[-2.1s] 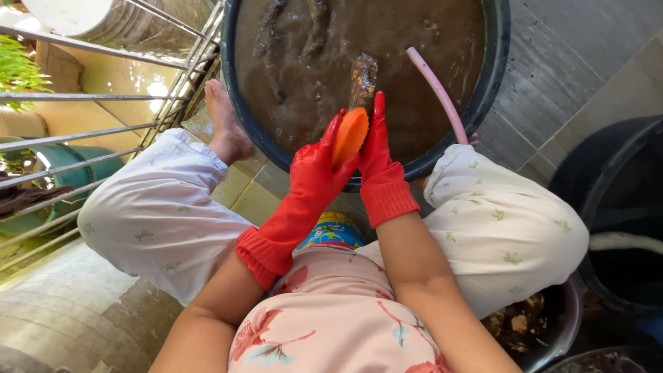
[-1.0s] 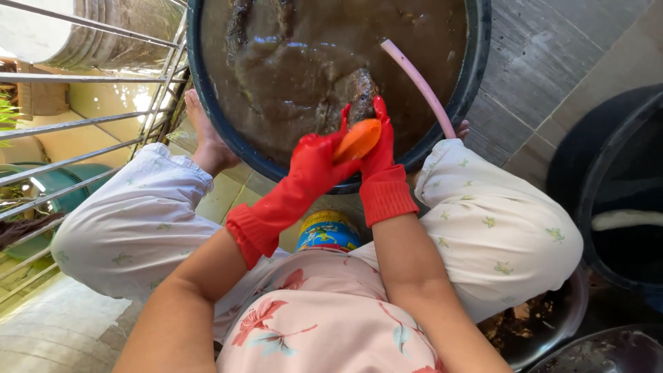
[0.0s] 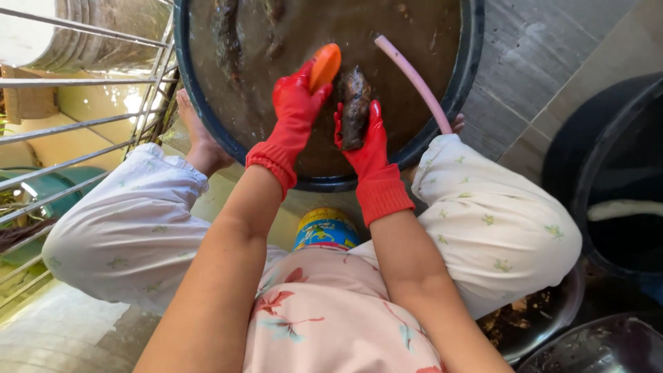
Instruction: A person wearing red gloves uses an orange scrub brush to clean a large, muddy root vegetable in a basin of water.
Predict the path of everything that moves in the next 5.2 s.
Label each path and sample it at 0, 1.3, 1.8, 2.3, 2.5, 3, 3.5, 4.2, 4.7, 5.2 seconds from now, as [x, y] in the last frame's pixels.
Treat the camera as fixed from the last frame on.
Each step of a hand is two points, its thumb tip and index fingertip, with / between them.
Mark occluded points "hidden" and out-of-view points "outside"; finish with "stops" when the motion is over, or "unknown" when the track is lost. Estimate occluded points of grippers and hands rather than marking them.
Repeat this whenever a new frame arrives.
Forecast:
orange scrub brush: [324, 67] [343, 106] [290, 91] [328, 113] [332, 65] [330, 75] [294, 86] [311, 53] [320, 117] [322, 53]
long curved muddy root vegetable: [354, 104] [340, 77] [341, 101] [324, 81] [329, 118] [332, 117] [329, 101] [326, 100] [335, 128] [331, 105]
left hand: [327, 86]/[311, 61] [343, 128]/[331, 107] [299, 114]/[283, 77] [332, 131]/[321, 103] [336, 87]/[318, 60] [333, 100]/[312, 75] [310, 104]/[289, 87] [320, 76]/[303, 55] [330, 140]/[310, 116] [328, 74]/[313, 61]
right hand: [371, 101]/[350, 97] [349, 110]/[341, 104] [358, 97]/[332, 95] [340, 110]/[327, 112] [343, 95]/[334, 102] [342, 92]/[328, 99] [345, 108]/[318, 115] [351, 106]/[324, 118] [342, 107]/[332, 114] [345, 107]/[328, 107]

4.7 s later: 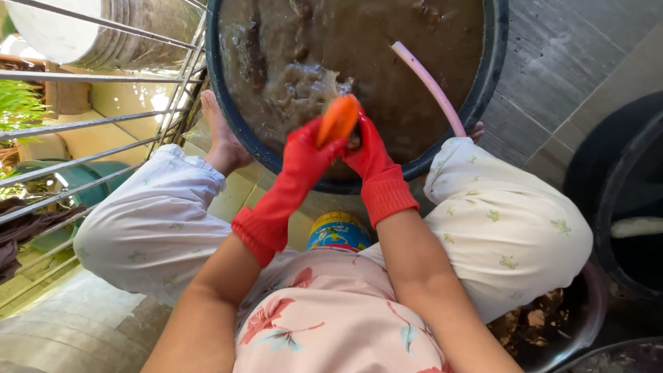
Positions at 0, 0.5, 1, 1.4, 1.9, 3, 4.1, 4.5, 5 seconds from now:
orange scrub brush: [338, 121] [343, 61] [349, 92] [323, 77] [322, 126] [327, 115] [321, 79] [305, 98] [345, 85]
long curved muddy root vegetable: [352, 133] [349, 110] [348, 130] [348, 115] [324, 82] [312, 87] [323, 99] [348, 78] [327, 61]
left hand: [346, 143]/[329, 120] [348, 80]/[333, 67] [351, 111]/[338, 96] [322, 104]/[312, 75] [335, 149]/[318, 129] [322, 128]/[317, 97] [318, 93]/[307, 60] [320, 116]/[307, 99] [343, 104]/[334, 78]
right hand: [360, 113]/[349, 119] [362, 112]/[346, 112] [362, 116]/[348, 119] [357, 110]/[346, 120] [339, 124]/[340, 120] [341, 117]/[330, 126] [344, 102]/[327, 111] [359, 91]/[348, 99] [352, 98]/[335, 112]

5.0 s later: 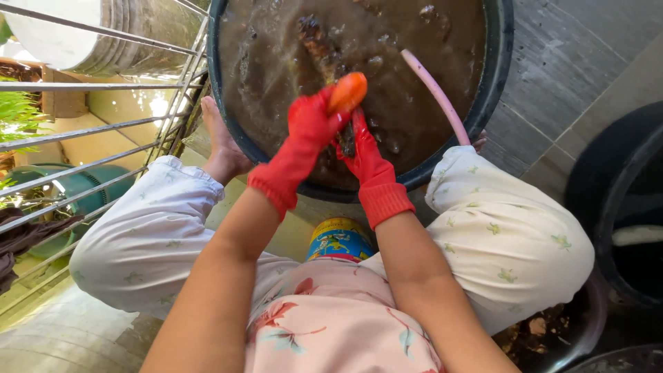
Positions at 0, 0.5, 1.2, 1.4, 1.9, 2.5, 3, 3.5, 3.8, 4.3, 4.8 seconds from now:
orange scrub brush: [347, 93] [348, 137] [303, 77] [315, 101] [348, 65] [315, 38] [328, 55] [333, 74] [287, 24] [313, 91] [314, 38]
long curved muddy root vegetable: [329, 70] [337, 76] [352, 72] [349, 75] [352, 98] [348, 81] [350, 89] [351, 94] [338, 88] [343, 78] [339, 103]
left hand: [345, 112]/[337, 85] [341, 153]/[340, 121] [311, 100]/[299, 71] [334, 120]/[310, 100] [347, 85]/[333, 59] [321, 63]/[305, 36] [327, 75]/[315, 45] [333, 92]/[321, 61] [305, 38]/[274, 26] [330, 109]/[305, 90] [327, 57]/[307, 42]
right hand: [356, 108]/[337, 121] [335, 123]/[345, 120] [366, 103]/[355, 99] [361, 101]/[356, 98] [372, 107]/[343, 104] [370, 105]/[346, 105] [365, 104]/[346, 107] [366, 105]/[339, 121] [357, 112]/[334, 115] [345, 111]/[355, 102] [332, 156]/[347, 107]

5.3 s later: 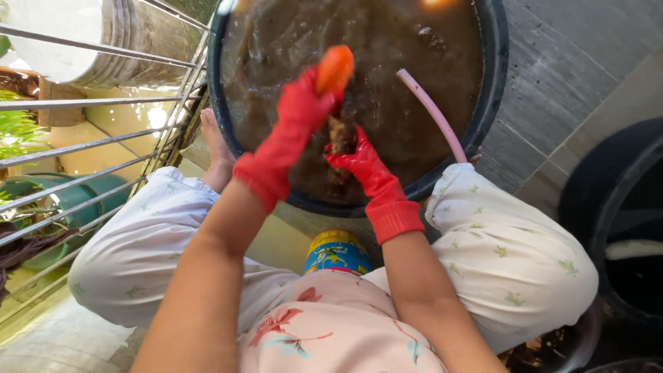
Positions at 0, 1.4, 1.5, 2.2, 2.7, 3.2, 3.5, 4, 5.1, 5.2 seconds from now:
orange scrub brush: [334, 72] [338, 120] [342, 92] [314, 63] [309, 73] [323, 95] [354, 146] [311, 63] [302, 54] [306, 67]
long curved muddy root vegetable: [340, 130] [344, 144] [341, 141] [315, 126] [319, 128] [361, 138] [375, 111] [352, 123] [350, 138] [353, 134]
left hand: [334, 90]/[321, 69] [343, 141]/[330, 113] [345, 108]/[329, 86] [322, 76]/[305, 63] [318, 85]/[310, 79] [326, 127]/[311, 96] [356, 161]/[342, 137] [308, 74]/[297, 66] [320, 68]/[284, 40] [321, 74]/[285, 48]
right hand: [325, 158]/[337, 126] [317, 162]/[341, 117] [318, 165]/[341, 120] [318, 177]/[330, 127] [318, 181]/[329, 132] [348, 143]/[365, 129] [381, 135]/[367, 124] [370, 116]/[360, 110] [367, 131]/[342, 144] [371, 130]/[346, 139]

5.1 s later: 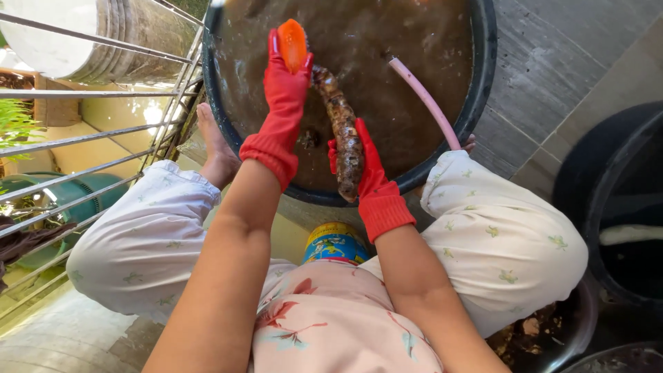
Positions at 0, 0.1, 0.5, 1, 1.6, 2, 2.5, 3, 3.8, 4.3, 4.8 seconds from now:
orange scrub brush: [293, 46] [298, 58] [309, 96] [319, 67] [274, 99] [325, 139] [328, 120] [311, 104] [353, 115] [323, 109] [322, 129]
long curved muddy root vegetable: [342, 126] [346, 123] [352, 123] [332, 125] [337, 118] [352, 110] [365, 94] [382, 88] [424, 82] stops
left hand: [312, 59]/[275, 33] [312, 65]/[277, 40] [319, 112]/[299, 79] [325, 85]/[304, 46] [290, 113]/[260, 85] [336, 152]/[312, 116] [335, 136]/[318, 97] [326, 121]/[290, 86] [353, 136]/[335, 100] [341, 129]/[307, 101] [330, 145]/[304, 117]
right hand: [358, 119]/[335, 134] [363, 118]/[339, 128] [357, 118]/[341, 123] [344, 130]/[321, 141] [340, 135]/[327, 121] [363, 118]/[347, 114] [353, 118]/[365, 101] [374, 103]/[370, 87] [410, 83]/[417, 66] [410, 80]/[428, 66] [407, 78]/[426, 67]

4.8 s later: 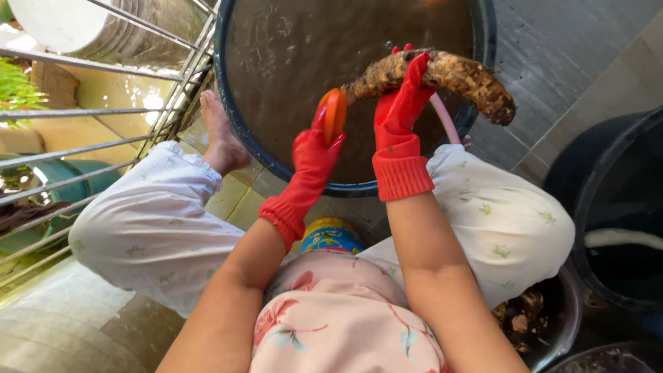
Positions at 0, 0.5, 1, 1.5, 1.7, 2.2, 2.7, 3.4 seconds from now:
orange scrub brush: [333, 116] [305, 99] [334, 111] [335, 111] [284, 98] [397, 66] [335, 98] [317, 114]
long curved muddy root vegetable: [433, 70] [413, 80] [427, 81] [422, 87] [415, 84] [412, 31] [402, 91] [373, 109]
left hand: [339, 133]/[316, 103] [320, 111]/[297, 97] [342, 130]/[324, 102] [338, 132]/[323, 101] [300, 120]/[278, 93] [395, 99]/[378, 57] [344, 115]/[329, 84] [325, 130]/[307, 106]
right hand: [423, 63]/[439, 57] [434, 62]/[420, 51] [450, 72]/[433, 50] [450, 75]/[427, 53] [438, 73]/[413, 53] [411, 83]/[390, 66] [437, 82]/[398, 72] [390, 118]/[368, 113]

